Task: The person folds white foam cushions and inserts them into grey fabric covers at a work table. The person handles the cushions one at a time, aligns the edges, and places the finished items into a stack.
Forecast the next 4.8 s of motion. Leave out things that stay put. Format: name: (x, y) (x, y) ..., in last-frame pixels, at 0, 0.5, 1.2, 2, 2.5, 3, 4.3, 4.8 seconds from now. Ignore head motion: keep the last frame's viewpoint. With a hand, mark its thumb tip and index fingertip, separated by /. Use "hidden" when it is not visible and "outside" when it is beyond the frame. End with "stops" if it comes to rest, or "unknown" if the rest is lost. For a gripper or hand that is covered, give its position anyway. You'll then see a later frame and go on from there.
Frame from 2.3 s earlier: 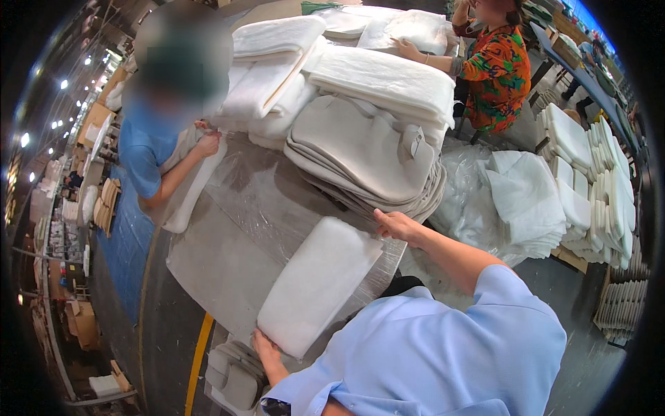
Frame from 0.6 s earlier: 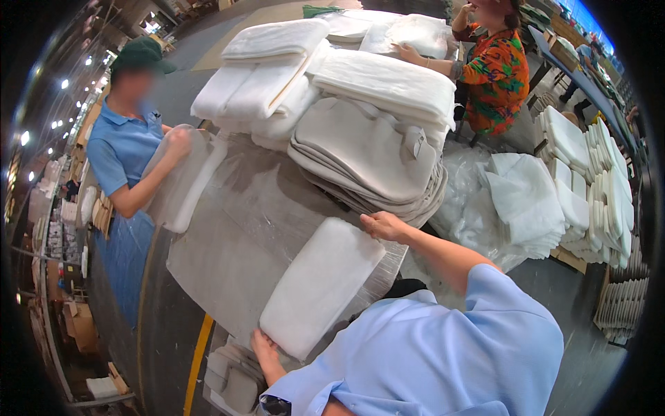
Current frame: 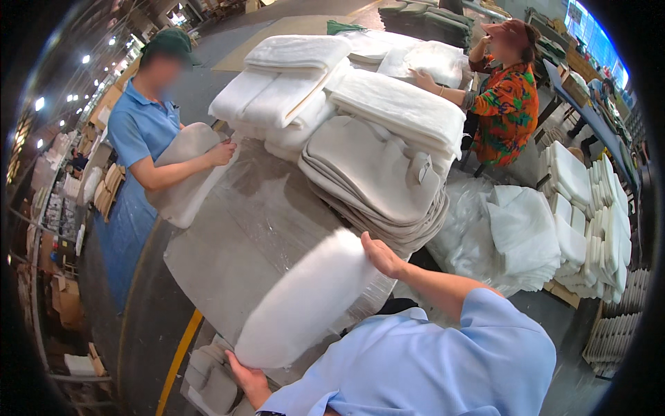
white foam cushion: (304, 300) (325, 309) (336, 308) (322, 319) (335, 312) stops
grey fabric cover: (369, 166) (369, 166) (369, 155) (312, 162) (262, 279) (255, 282) (289, 308) (285, 311)
left hand: (227, 350)/(242, 340) (272, 348)/(252, 339) (319, 339)/(305, 321) (313, 350)/(300, 332) (254, 315)/(244, 297) (210, 309)/(220, 323) (260, 338)/(261, 308) (258, 346)/(249, 313)
right hand: (362, 232)/(354, 256) (369, 237)/(359, 259) (330, 165)/(336, 165) (317, 142)/(310, 139) (257, 224)/(253, 223) (289, 238)/(285, 235) (308, 248)/(304, 242) (305, 253)/(302, 253)

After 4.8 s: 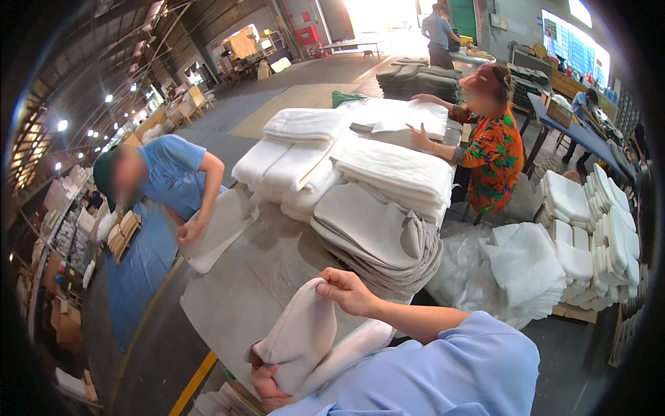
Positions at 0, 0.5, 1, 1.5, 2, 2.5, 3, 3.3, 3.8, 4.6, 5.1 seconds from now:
white foam cushion: (345, 354) (345, 354) (345, 354) (345, 354) (345, 354) (345, 354) (345, 354) (345, 354) (340, 356) (336, 359) (332, 360)
grey fabric cover: (299, 335) (319, 329) (316, 325) (308, 323) (308, 319) (309, 327) (302, 320) (305, 313) (348, 260) (354, 275) (359, 295)
left hand: (274, 366)/(268, 340) (306, 376)/(308, 349) (294, 366)/(297, 339) (257, 353)/(279, 330) (269, 350)/(276, 326) (260, 359)/(273, 338) (263, 367)/(264, 339) (266, 357)/(263, 331) (320, 384)/(312, 368) (319, 384)/(311, 364) (320, 381)/(310, 360)
right hand: (317, 287)/(315, 289) (317, 279)/(314, 281) (319, 271)/(316, 274) (325, 275)/(317, 275) (331, 285)/(326, 287) (328, 288)/(325, 292) (331, 284)/(324, 286) (337, 277)/(329, 277) (370, 228)/(364, 226) (372, 232)/(368, 231) (383, 266)/(378, 266)

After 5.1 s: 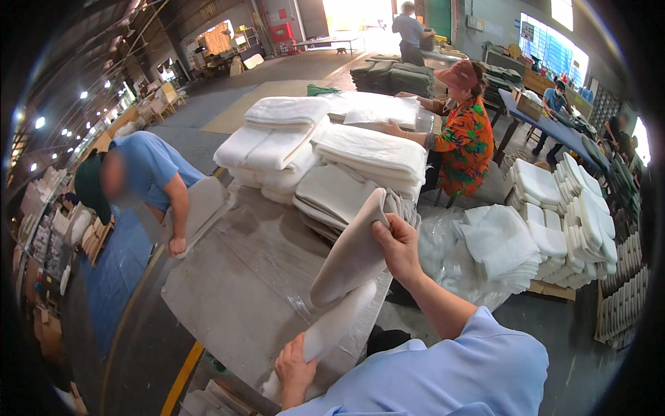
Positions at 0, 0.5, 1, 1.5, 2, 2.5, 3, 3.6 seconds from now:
white foam cushion: (324, 334) (327, 332) (332, 329) (326, 320) (329, 308) stops
grey fabric cover: (353, 253) (356, 218) (370, 175) (343, 197) (332, 203) (318, 209) (314, 226) (361, 199)
left hand: (314, 357)/(303, 335) (312, 359)/(300, 338) (314, 364)/(303, 341) (308, 358)/(297, 336) (301, 303)/(291, 284) (272, 262)/(271, 249) (261, 270)/(281, 246) (310, 266)/(322, 251)
right hand: (375, 222)/(370, 225) (379, 163)/(374, 165) (359, 166)/(354, 154) (364, 175)/(355, 164) (341, 183)/(327, 173) (352, 176)/(345, 163) (349, 191)/(346, 185) (401, 150)/(401, 139)

